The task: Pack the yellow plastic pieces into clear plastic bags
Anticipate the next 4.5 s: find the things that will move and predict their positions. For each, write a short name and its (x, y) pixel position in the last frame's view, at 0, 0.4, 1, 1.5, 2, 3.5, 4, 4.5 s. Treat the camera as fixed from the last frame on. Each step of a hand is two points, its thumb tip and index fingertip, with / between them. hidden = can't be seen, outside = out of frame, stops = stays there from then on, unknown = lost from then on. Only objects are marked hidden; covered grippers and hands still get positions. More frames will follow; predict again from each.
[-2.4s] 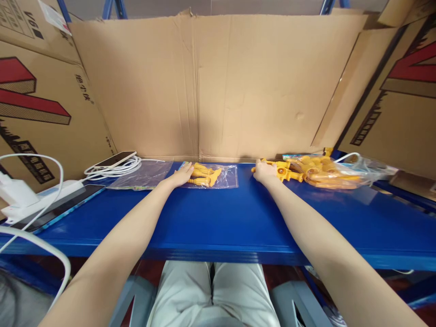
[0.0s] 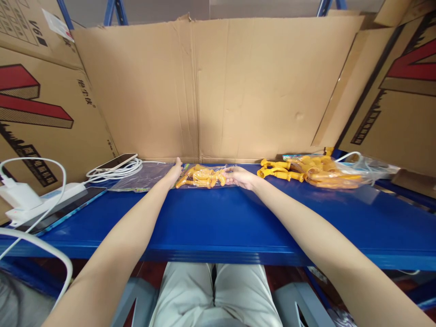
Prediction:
left hand: (178, 156)/(183, 161) (184, 157)/(191, 164) unknown
right hand: (221, 176)/(221, 173) (219, 177)/(221, 171) (219, 177)/(220, 170) (222, 177)/(220, 172) (218, 172)/(219, 176) (219, 179)/(221, 174) (222, 166)/(222, 174) (235, 169)/(238, 171)

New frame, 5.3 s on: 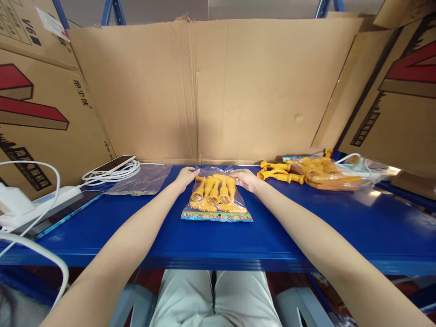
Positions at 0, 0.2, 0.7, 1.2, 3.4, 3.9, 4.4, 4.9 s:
clear plastic bag with colorful header: (216, 194) (215, 198) (216, 198) (216, 201) (328, 165) (331, 164) (322, 160) (322, 160)
clear plastic bag with colorful header: (140, 180) (140, 180) (140, 180) (140, 180) (140, 180) (140, 180) (147, 179) (175, 174)
left hand: (202, 171)/(198, 170) (199, 173)/(195, 175) (200, 177)/(200, 172) (192, 177)/(198, 178) (186, 168)/(191, 166) (181, 175)/(174, 166) (187, 176)/(176, 172) (191, 182)/(196, 171)

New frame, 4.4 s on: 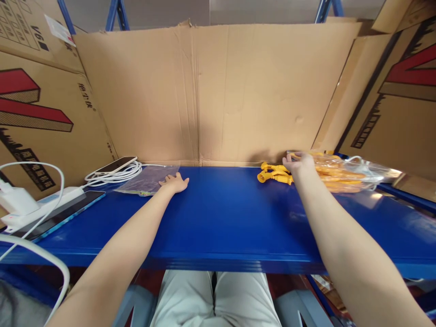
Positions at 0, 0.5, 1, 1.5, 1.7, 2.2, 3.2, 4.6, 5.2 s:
clear plastic bag with colorful header: (149, 180) (177, 175) (202, 177) (203, 175) (201, 176) (194, 176) (189, 177) (211, 178) (220, 182)
yellow plastic piece: (270, 175) (268, 175) (268, 176) (235, 167) (233, 176) (235, 179) (226, 178) (213, 181) (207, 182)
left hand: (188, 177)/(177, 173) (192, 183)/(197, 172) (191, 184)/(206, 178) (199, 183)/(201, 179) (198, 181)/(199, 180) (191, 178)/(190, 181) (207, 185)/(206, 187) (188, 171)/(192, 172) (191, 168)/(193, 171)
right hand: (291, 154)/(295, 150) (265, 176)/(264, 176) (260, 177)/(260, 180) (243, 168)/(240, 165) (239, 174)/(240, 173) (241, 183)/(241, 181) (233, 182)/(234, 181) (221, 186)/(222, 188) (220, 188)/(215, 182)

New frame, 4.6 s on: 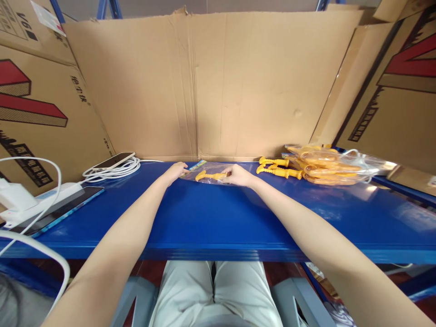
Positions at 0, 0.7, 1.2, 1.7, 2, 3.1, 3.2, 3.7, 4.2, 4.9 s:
clear plastic bag with colorful header: (210, 173) (218, 176) (218, 175) (219, 175) (220, 175) (220, 176) (220, 176) (218, 175) (212, 173) (204, 171)
yellow plastic piece: (211, 175) (206, 177) (207, 172) (203, 176) (203, 177) (203, 178) (203, 178) (203, 177) (199, 176) (193, 174)
yellow plastic piece: (270, 170) (270, 170) (270, 170) (270, 170) (270, 170) (270, 170) (270, 170) (270, 170) (266, 169) (250, 170)
right hand: (220, 181)/(220, 182) (218, 182)/(214, 176) (215, 177)/(214, 174) (215, 180)/(213, 176) (217, 183)/(211, 177) (219, 183)/(212, 176) (219, 182)/(212, 176) (250, 160)/(245, 162) (263, 172)/(263, 172) (250, 174)/(247, 170)

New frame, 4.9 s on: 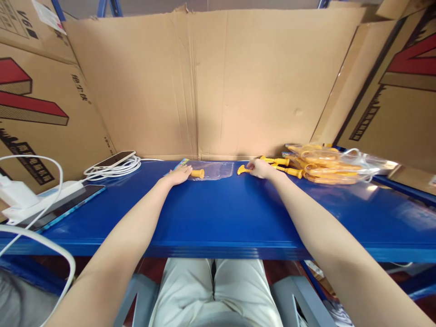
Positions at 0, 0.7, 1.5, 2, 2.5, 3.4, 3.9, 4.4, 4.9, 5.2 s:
clear plastic bag with colorful header: (204, 170) (202, 170) (211, 173) (217, 173) stops
yellow plastic piece: (195, 174) (195, 174) (200, 174) (205, 177) (206, 177) (203, 178) (203, 178) stops
yellow plastic piece: (251, 169) (239, 162) (219, 172) (213, 172) (212, 172) (210, 171) (209, 171) stops
left hand: (191, 166)/(192, 166) (189, 167)/(188, 164) (193, 163)/(193, 166) (200, 161)/(202, 173) (199, 162)/(201, 170) (193, 159)/(200, 166) (185, 156)/(197, 163) unknown
right hand: (251, 173)/(247, 169) (244, 166)/(246, 165) (226, 181)/(223, 175) (222, 179)/(220, 172) (220, 179)/(217, 173) (216, 178)/(219, 178) (218, 177)/(217, 171) (218, 176)/(218, 167) (215, 178)/(215, 180) (214, 180)/(212, 180)

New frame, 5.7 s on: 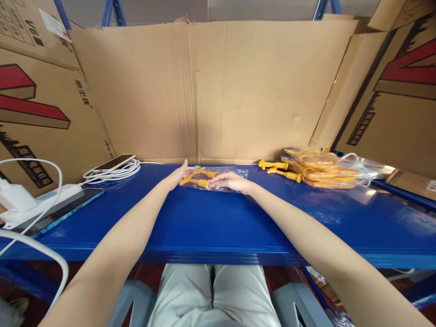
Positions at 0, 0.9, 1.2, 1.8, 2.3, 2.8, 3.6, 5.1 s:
clear plastic bag with colorful header: (215, 179) (216, 180) (215, 179) (207, 174) (205, 174) (206, 175) (205, 176) (208, 180)
yellow plastic piece: (206, 174) (209, 173) (209, 173) (199, 170) (197, 170) (197, 170) (197, 170) (199, 177)
yellow plastic piece: (284, 174) (284, 174) (284, 174) (285, 174) (279, 173) (251, 153) (221, 176) (215, 174)
left hand: (187, 158)/(199, 168) (201, 173)/(202, 169) (200, 172)/(202, 169) (190, 169)/(190, 167) (188, 169)/(189, 167) (189, 169)/(190, 168) (188, 172)/(191, 168) (189, 166)/(191, 167)
right hand: (213, 185)/(208, 184) (222, 182)/(214, 178) (222, 181)/(215, 178) (271, 172)/(273, 169) (271, 173)/(272, 172) (251, 151)/(260, 139) (230, 179)/(228, 177) (223, 176)/(220, 175)

